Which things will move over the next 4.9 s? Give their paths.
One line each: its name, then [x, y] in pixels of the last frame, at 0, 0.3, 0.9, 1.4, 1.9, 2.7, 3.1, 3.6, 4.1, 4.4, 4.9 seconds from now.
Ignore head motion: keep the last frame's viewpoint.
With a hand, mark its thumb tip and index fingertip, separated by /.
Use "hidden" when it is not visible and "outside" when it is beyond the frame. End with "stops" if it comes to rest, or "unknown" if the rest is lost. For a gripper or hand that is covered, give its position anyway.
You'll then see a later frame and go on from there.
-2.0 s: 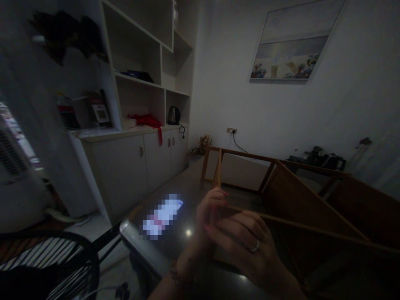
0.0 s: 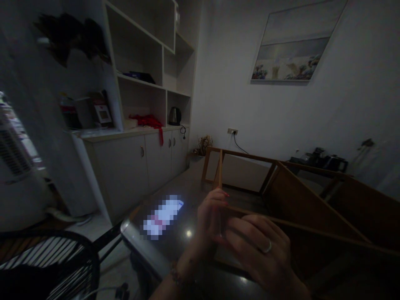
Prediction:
small metal hex key: [220, 234] hidden hidden hidden hidden [220, 222] [211, 239] [221, 219] [220, 219] hidden hidden
right hand: [224, 233]/[225, 236] [220, 233]/[222, 238] [225, 239]/[218, 239] [219, 243]/[220, 242] [213, 238]/[214, 229] [212, 236]/[215, 239] [216, 233]/[211, 235] [218, 231]/[219, 235] [220, 235]/[210, 232] [222, 234]/[210, 228] [230, 240]/[215, 230]

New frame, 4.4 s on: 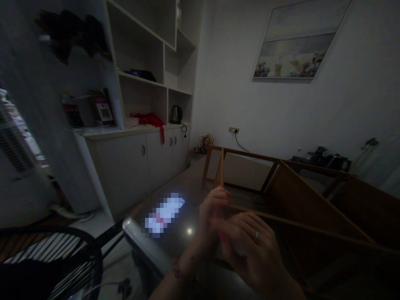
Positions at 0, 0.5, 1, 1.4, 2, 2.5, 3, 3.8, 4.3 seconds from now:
small metal hex key: hidden hidden hidden hidden [222, 225] [220, 227] [220, 225] [220, 220] [220, 217]
right hand: [224, 232]/[212, 226] [232, 238]/[217, 228] [231, 235]/[219, 227] [232, 236]/[222, 232] [224, 231]/[227, 242] [223, 230]/[228, 251] [224, 232]/[227, 248] [216, 231]/[217, 234] [215, 230]/[216, 231]

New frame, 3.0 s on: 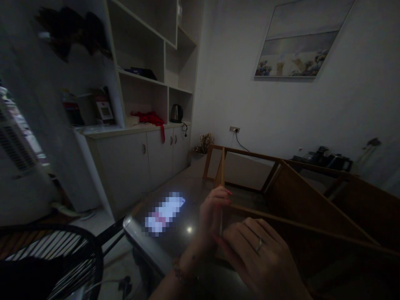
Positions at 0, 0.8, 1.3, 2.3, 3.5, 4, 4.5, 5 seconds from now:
small metal hex key: [221, 225] [221, 220] [221, 217] hidden [221, 217] hidden hidden hidden
right hand: [225, 232]/[228, 248] [217, 231]/[218, 234] [216, 230]/[217, 231] [219, 228]/[218, 233] [221, 236]/[209, 235] [218, 234]/[211, 232] [230, 235]/[216, 230] [225, 230]/[218, 233]

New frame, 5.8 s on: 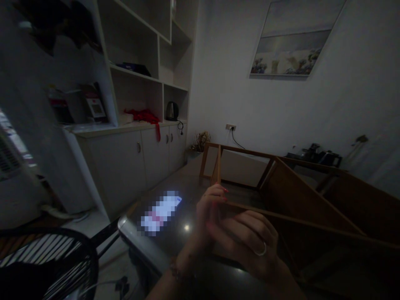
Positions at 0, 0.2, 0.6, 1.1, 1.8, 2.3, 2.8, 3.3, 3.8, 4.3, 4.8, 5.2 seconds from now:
right hand: [225, 226]/[211, 230] [221, 228]/[208, 230] [216, 228]/[212, 233] [221, 234]/[214, 233] [221, 227]/[215, 233] [217, 227]/[209, 219] [220, 228]/[211, 225] [212, 233]/[208, 234] [215, 230]/[212, 231] [222, 234]/[214, 236] [233, 238]/[218, 234] [226, 235]/[216, 236]

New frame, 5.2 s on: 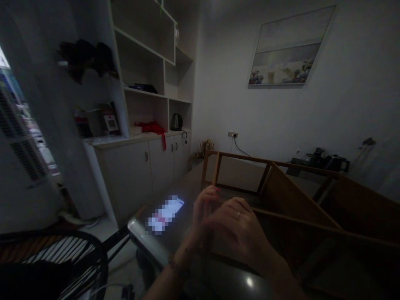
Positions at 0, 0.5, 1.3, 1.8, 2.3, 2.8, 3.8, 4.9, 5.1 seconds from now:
left hand: [207, 201]/[216, 202] [207, 202]/[215, 203] [206, 202]/[215, 202] [206, 202]/[216, 203] [207, 210]/[216, 201] [207, 204]/[216, 201] stops
right hand: [213, 222]/[206, 225] [208, 222]/[203, 223] [208, 222]/[199, 218] [206, 222]/[200, 217] [205, 220]/[206, 221] [210, 217]/[202, 213] [209, 222]/[203, 220] [206, 220]/[206, 223] [205, 221]/[207, 224]

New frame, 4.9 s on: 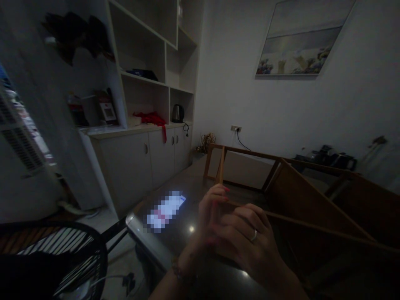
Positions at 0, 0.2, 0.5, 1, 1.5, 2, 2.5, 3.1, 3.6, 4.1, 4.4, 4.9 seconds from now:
right hand: [216, 228]/[215, 231] [214, 228]/[217, 233] [213, 231]/[217, 235] [217, 230]/[214, 233] [219, 231]/[208, 228] [220, 233]/[210, 227] [222, 231]/[218, 236] [215, 235]/[204, 231] [215, 237]/[206, 226] [211, 233]/[210, 225] [214, 236]/[207, 223] [217, 230]/[214, 223]

